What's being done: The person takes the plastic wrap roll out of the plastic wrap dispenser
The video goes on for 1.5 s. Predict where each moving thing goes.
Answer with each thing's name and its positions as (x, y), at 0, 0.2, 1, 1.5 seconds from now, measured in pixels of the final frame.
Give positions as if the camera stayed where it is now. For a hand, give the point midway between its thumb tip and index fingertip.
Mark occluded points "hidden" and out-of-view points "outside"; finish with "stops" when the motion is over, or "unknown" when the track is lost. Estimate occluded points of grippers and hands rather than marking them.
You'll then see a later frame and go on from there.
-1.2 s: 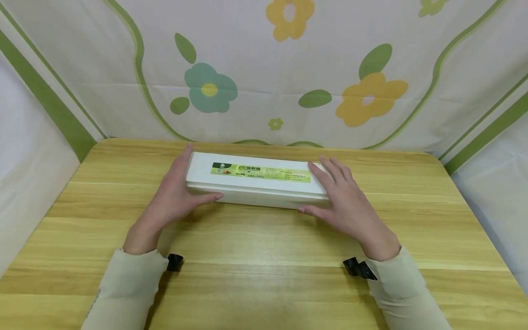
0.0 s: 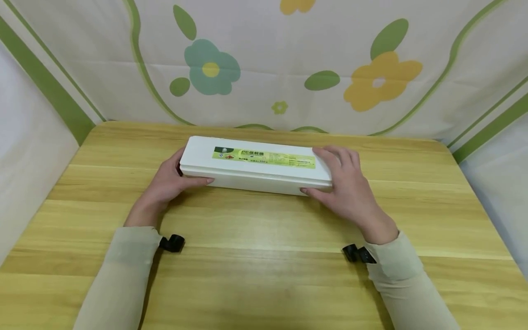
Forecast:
right hand: (310, 170) (310, 170) (309, 172) (297, 173)

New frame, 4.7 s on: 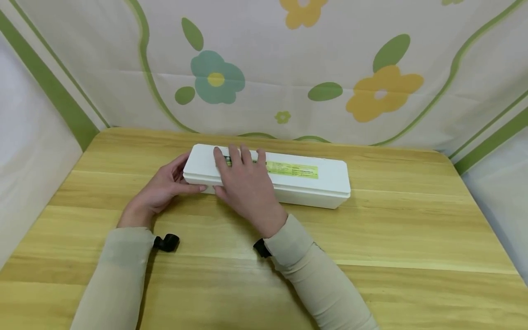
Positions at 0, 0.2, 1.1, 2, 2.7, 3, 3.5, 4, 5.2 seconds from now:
right hand: (216, 167) (218, 166) (218, 165) (213, 167) (210, 167) (211, 168) (235, 173) (294, 181) (303, 180)

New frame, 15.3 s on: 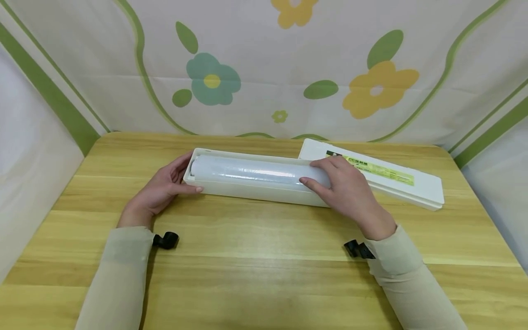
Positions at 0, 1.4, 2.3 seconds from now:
right hand: (309, 175) (299, 178) (298, 175)

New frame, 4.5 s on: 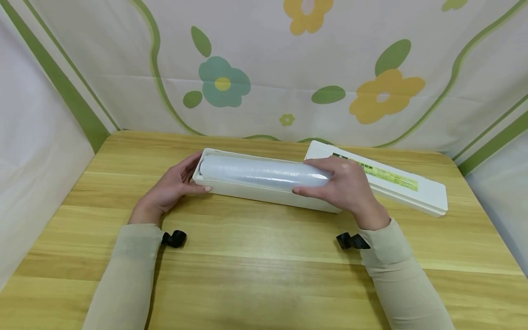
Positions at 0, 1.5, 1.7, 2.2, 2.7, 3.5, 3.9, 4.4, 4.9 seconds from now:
plastic wrap roll: (276, 173) (309, 193) (315, 200) (327, 215) (335, 220) (345, 219) stops
right hand: (302, 180) (349, 203) (353, 209) (364, 223) (371, 228) (382, 229) (384, 229) (379, 229) (374, 230)

